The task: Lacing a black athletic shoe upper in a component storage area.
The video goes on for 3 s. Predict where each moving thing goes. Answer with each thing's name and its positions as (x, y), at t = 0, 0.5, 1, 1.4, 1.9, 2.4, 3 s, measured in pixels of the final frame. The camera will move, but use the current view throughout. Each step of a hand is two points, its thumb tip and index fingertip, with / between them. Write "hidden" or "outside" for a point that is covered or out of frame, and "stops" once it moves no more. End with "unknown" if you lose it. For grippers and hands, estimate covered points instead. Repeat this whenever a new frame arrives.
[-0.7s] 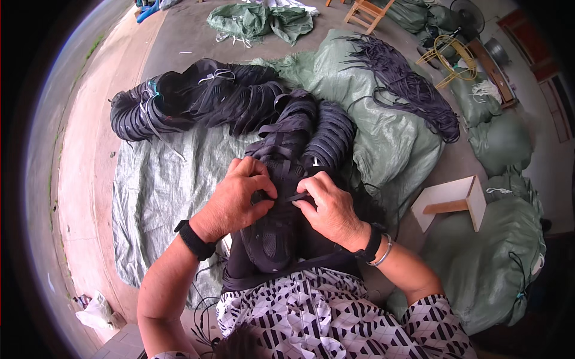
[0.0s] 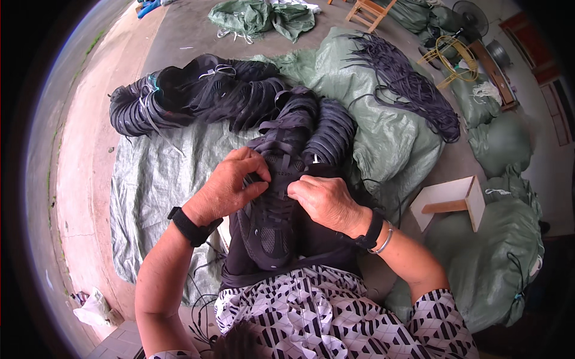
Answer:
left hand: (261, 190)/(263, 179) (271, 200)/(273, 192) (268, 193)/(270, 183) (266, 188)/(266, 180) (259, 180)/(255, 183) (260, 193)/(258, 186) (258, 188)/(259, 180)
right hand: (293, 196)/(297, 193) (295, 201)/(301, 198) (299, 203)/(304, 205) (302, 197)/(308, 207) (296, 202)/(302, 197) (295, 205)/(302, 200) (300, 207)/(307, 204)

